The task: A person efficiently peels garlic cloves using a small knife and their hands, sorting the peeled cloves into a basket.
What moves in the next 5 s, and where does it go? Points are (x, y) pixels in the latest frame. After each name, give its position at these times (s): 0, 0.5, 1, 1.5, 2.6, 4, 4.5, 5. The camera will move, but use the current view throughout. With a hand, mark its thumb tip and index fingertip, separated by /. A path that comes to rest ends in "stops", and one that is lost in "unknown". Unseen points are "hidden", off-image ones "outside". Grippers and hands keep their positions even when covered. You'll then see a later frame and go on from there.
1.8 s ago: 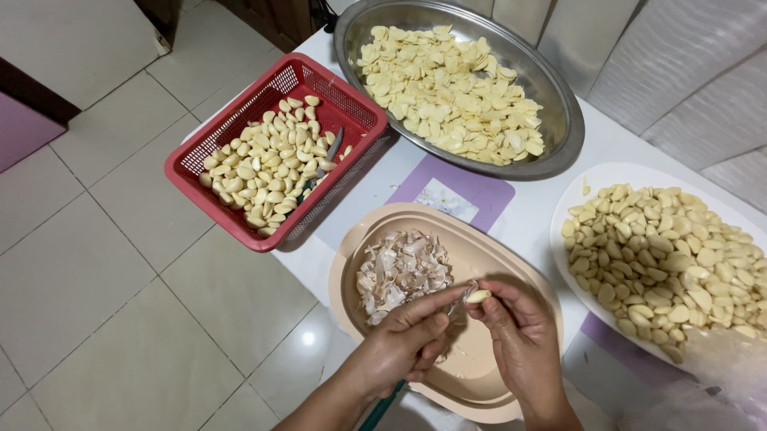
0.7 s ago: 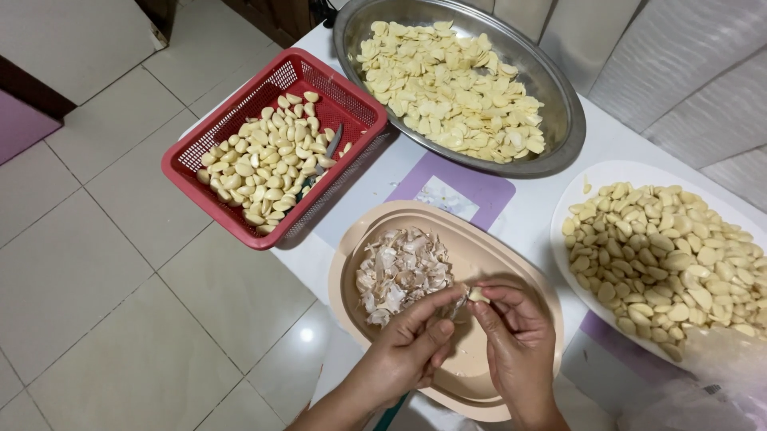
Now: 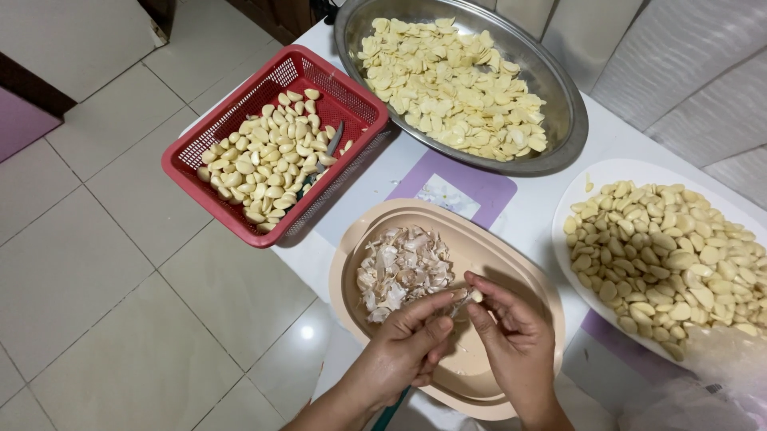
small knife with teal handle: (455, 308) (434, 292) (454, 307) (463, 306) (463, 309) (451, 309) (455, 314) (457, 315)
left hand: (447, 318)/(464, 295) (420, 308)/(434, 282) (444, 325)/(467, 282) (432, 335)/(472, 293) (434, 334)/(471, 291) (438, 316)/(463, 290) (448, 333)/(469, 294) (443, 330)/(472, 294)
right hand: (473, 313)/(475, 285) (492, 303)/(493, 278) (475, 308)/(475, 280) (473, 311)/(476, 285) (473, 309)/(478, 286) (477, 314)/(474, 291) (471, 317)/(473, 294) (470, 314)/(474, 293)

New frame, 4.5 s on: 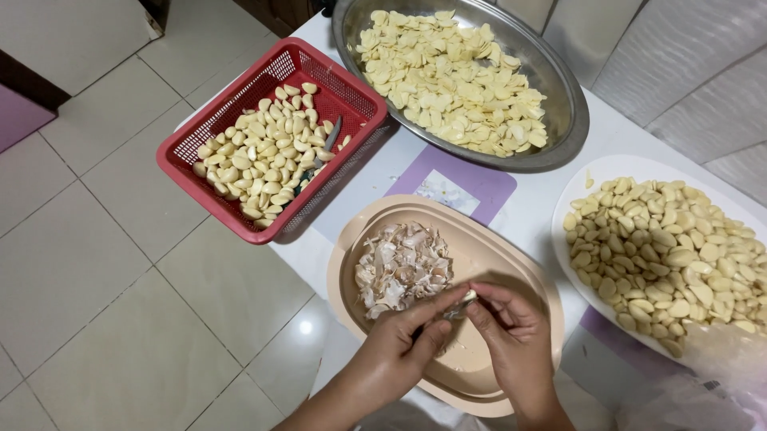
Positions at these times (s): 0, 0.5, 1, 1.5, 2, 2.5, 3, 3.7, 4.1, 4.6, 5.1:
small knife with teal handle: (453, 310) (456, 311) (456, 310) (461, 308) (454, 310) (453, 309) (442, 298) (454, 310) stops
left hand: (446, 329)/(468, 290) (441, 327)/(471, 290) (446, 332)/(466, 288) (431, 336)/(467, 292) (443, 320)/(468, 293) (443, 332)/(464, 286) (427, 313)/(452, 277) (439, 325)/(469, 292) (442, 328)/(462, 284) (441, 315)/(464, 285) (443, 322)/(466, 292)

